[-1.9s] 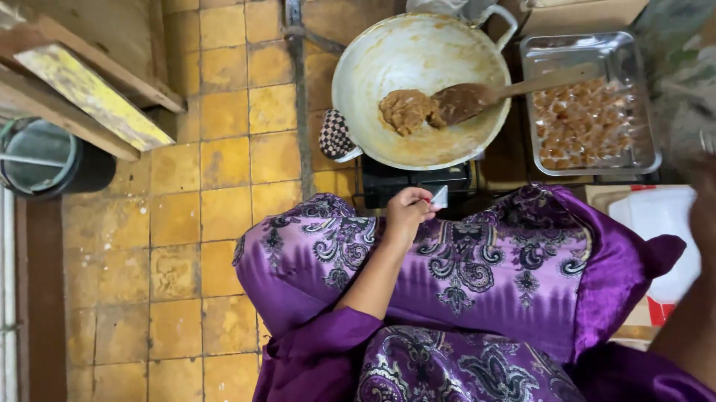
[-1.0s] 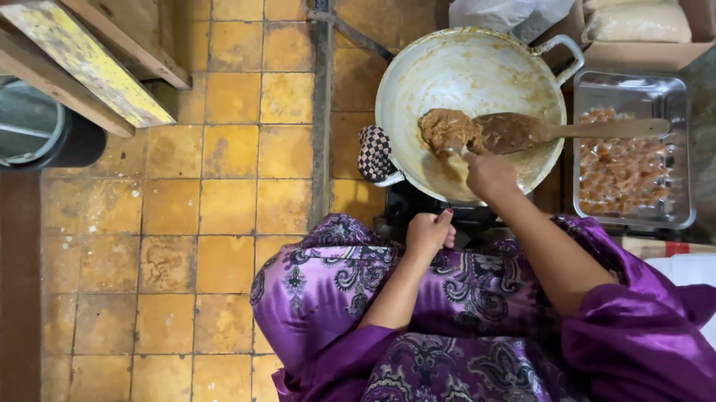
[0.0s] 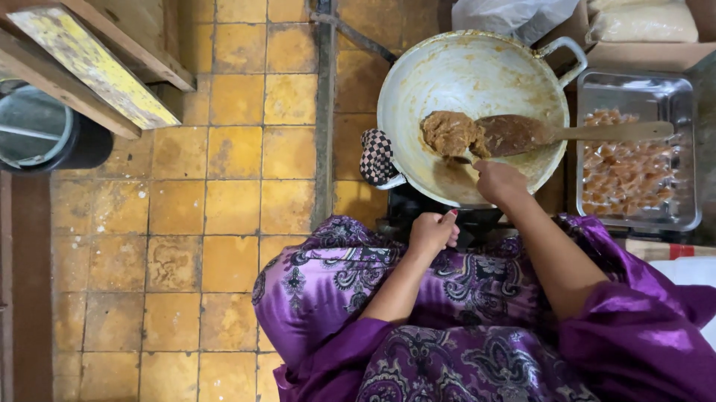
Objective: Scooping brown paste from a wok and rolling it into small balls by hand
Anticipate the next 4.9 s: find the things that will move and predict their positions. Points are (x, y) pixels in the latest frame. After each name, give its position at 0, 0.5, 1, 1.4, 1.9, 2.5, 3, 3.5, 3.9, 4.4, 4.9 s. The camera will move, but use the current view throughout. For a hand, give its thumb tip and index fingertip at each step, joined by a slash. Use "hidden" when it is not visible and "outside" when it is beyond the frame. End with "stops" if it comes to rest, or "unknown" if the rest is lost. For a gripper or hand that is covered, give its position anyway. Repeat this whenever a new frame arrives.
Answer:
metal spoon: (469, 162) (467, 165) (465, 167) (466, 170) (466, 168) (479, 164) (505, 168) (499, 168) (456, 173) (465, 167) (460, 181)
small clear plastic wrapper: hidden hidden hidden hidden hidden (464, 223) (455, 176) (455, 156) (421, 166) (415, 163) (360, 154)
left hand: (453, 216)/(458, 232) (451, 218)/(457, 232) (454, 219)/(458, 229) (452, 222)/(455, 223) (454, 227)/(463, 223) (453, 221)/(466, 212) (444, 185)/(448, 159) (452, 190)/(447, 155) (411, 179)/(405, 151) (406, 180)/(401, 152) (365, 169)/(351, 156)
right hand: (483, 178)/(477, 174) (481, 171)/(470, 169) (479, 179)/(470, 175) (478, 178)/(470, 177) (485, 181)/(475, 170) (512, 179)/(497, 169) (525, 198)/(516, 173) (515, 203)/(509, 177) (480, 174)/(470, 172) (489, 179)/(478, 174) (474, 201)/(470, 191)

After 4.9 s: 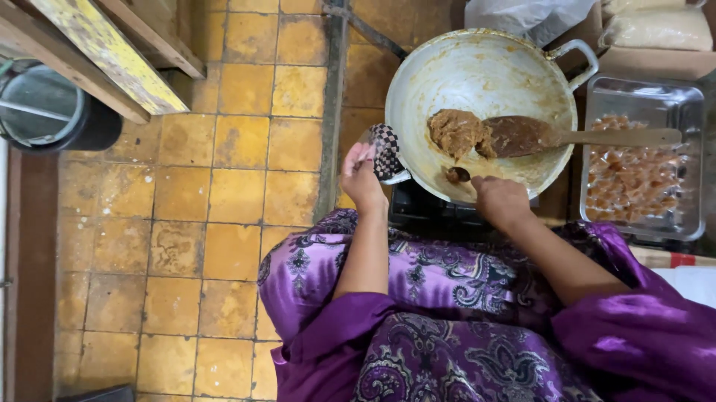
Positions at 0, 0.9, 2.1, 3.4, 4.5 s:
metal spoon: (465, 178) (465, 177) (458, 176) (487, 159) (482, 162)
small clear plastic wrapper: (368, 145) (370, 152) (373, 151) (446, 155) (439, 155)
small ball of brown paste: (452, 175) (453, 173) (446, 169) (460, 143) (451, 148)
left hand: (372, 160)/(359, 146) (376, 163)/(364, 148) (378, 159)/(365, 145) (445, 169)/(434, 134) (443, 166)/(432, 134)
right hand: (479, 198)/(475, 188) (477, 200)/(476, 189) (465, 192)/(465, 187) (501, 187)/(497, 165) (487, 192)/(486, 174)

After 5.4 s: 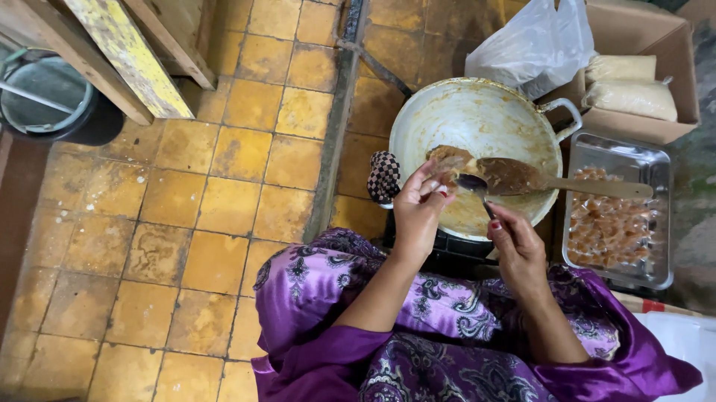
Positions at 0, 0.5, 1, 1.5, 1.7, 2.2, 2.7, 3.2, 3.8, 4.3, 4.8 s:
metal spoon: (480, 192) (479, 188) (522, 178) (495, 202) (490, 203) (502, 210) (522, 223) stops
small clear plastic wrapper: (437, 182) (444, 183) (445, 185) (444, 176) (446, 176) (486, 199) (516, 242) (504, 265) (501, 256) (522, 238) (565, 223)
small ball of brown paste: (446, 178) (449, 178) (453, 183) (446, 176) (446, 177) (486, 200) (516, 246) (504, 265) (503, 256) (523, 238) (565, 220)
left hand: (444, 196)/(434, 159) (446, 196)/(437, 157) (448, 198)/(436, 162) (443, 192)/(425, 160) (434, 186)/(424, 160) (469, 201)/(471, 181) (484, 227)/(490, 215) (488, 268)/(492, 254) (485, 244)/(494, 239) (506, 245)/(516, 222) (565, 231)/(565, 205)
right hand: (495, 222)/(491, 201) (498, 219)/(494, 199) (525, 213)/(528, 190) (508, 219)/(503, 210) (500, 221)/(501, 214) (503, 215)/(501, 201) (533, 259)/(525, 237) (523, 271)/(509, 248) (518, 269)/(510, 244) (540, 254)/(533, 226) (598, 249)/(607, 209)

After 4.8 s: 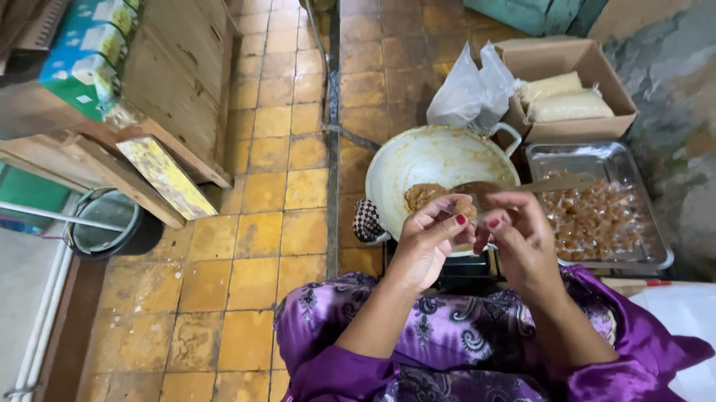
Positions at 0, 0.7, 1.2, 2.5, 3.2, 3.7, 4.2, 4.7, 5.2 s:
small clear plastic wrapper: (467, 212) (476, 210) (485, 231) (473, 212) (471, 219) (461, 200) (469, 203) (470, 209) (476, 218)
small ball of brown paste: (465, 210) (473, 206) (485, 231) (473, 213) (472, 220) (463, 200) (470, 203) (472, 210) (477, 220)
left hand: (464, 218)/(467, 200) (471, 208)/(468, 190) (481, 235)/(482, 214) (461, 216)/(468, 202) (465, 210)/(467, 208) (452, 201)/(454, 192) (457, 204)/(458, 193) (459, 207)/(459, 201) (467, 221)/(468, 206)
right hand: (493, 225)/(494, 195) (489, 220)/(492, 215) (505, 234)/(502, 190) (488, 221)/(497, 211) (485, 204)/(478, 210) (468, 214)/(469, 190) (481, 211)/(481, 194) (479, 218)/(481, 204) (486, 229)/(484, 213)

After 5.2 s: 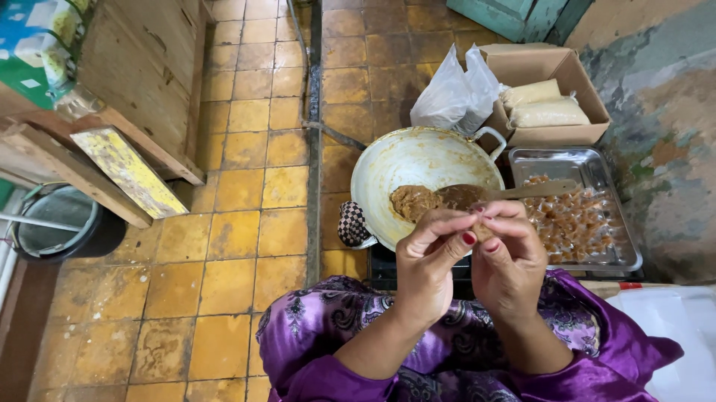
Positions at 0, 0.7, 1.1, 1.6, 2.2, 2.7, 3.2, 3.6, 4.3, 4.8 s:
small clear plastic wrapper: (481, 230) (484, 237) (477, 231) (459, 269) (474, 265) (480, 269) (508, 292) (516, 293) (490, 246) (476, 237)
small ball of brown paste: (482, 231) (484, 239) (479, 234) (459, 270) (475, 265) (480, 270) (508, 294) (516, 294) hidden hidden
left hand: (473, 233)/(473, 217) (479, 245)/(477, 232) (465, 225)/(473, 216) (456, 257)/(462, 251) (473, 272)/(462, 261) (478, 282)/(471, 275) (510, 312)/(502, 289) (514, 309)/(511, 288) (483, 231)/(480, 224) (477, 223)/(469, 220)
right hand: (491, 241)/(487, 224) (494, 245)/(488, 234) (505, 232)/(486, 210) (476, 240)/(452, 225) (526, 227)/(474, 204) (497, 271)/(488, 257) (519, 296)/(509, 281) (526, 297)/(516, 284) (501, 231)/(493, 227) (491, 225)/(483, 226)

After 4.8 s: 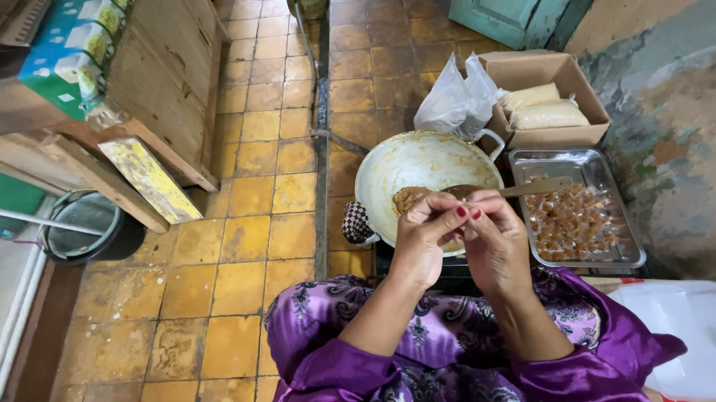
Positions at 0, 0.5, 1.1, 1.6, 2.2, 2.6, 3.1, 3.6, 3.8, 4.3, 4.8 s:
small clear plastic wrapper: (465, 221) (469, 220) (477, 224) (473, 219) (453, 206) (466, 214) (492, 237) (491, 231) (482, 219) (475, 216) (473, 215)
small ball of brown paste: hidden hidden hidden hidden (455, 210) (468, 219) hidden hidden hidden (474, 217) hidden
left hand: (465, 208)/(459, 206) (460, 212)/(465, 203) (471, 232)/(469, 223) (467, 219)/(467, 216) (449, 215)/(444, 209) (453, 221)/(449, 209) (487, 238)/(485, 227) (484, 233)/(481, 228) (477, 222)/(476, 218) (468, 222)/(466, 208) (469, 219)/(467, 215)
right hand: (478, 208)/(471, 210) (478, 213)/(476, 210) (486, 228)/(480, 222) (480, 217)/(474, 214) (467, 205)/(465, 197) (487, 214)/(478, 214) (500, 237)/(497, 231) (500, 232)/(492, 229) (494, 220)/(488, 219) (487, 216)/(485, 213) (479, 218)/(473, 215)

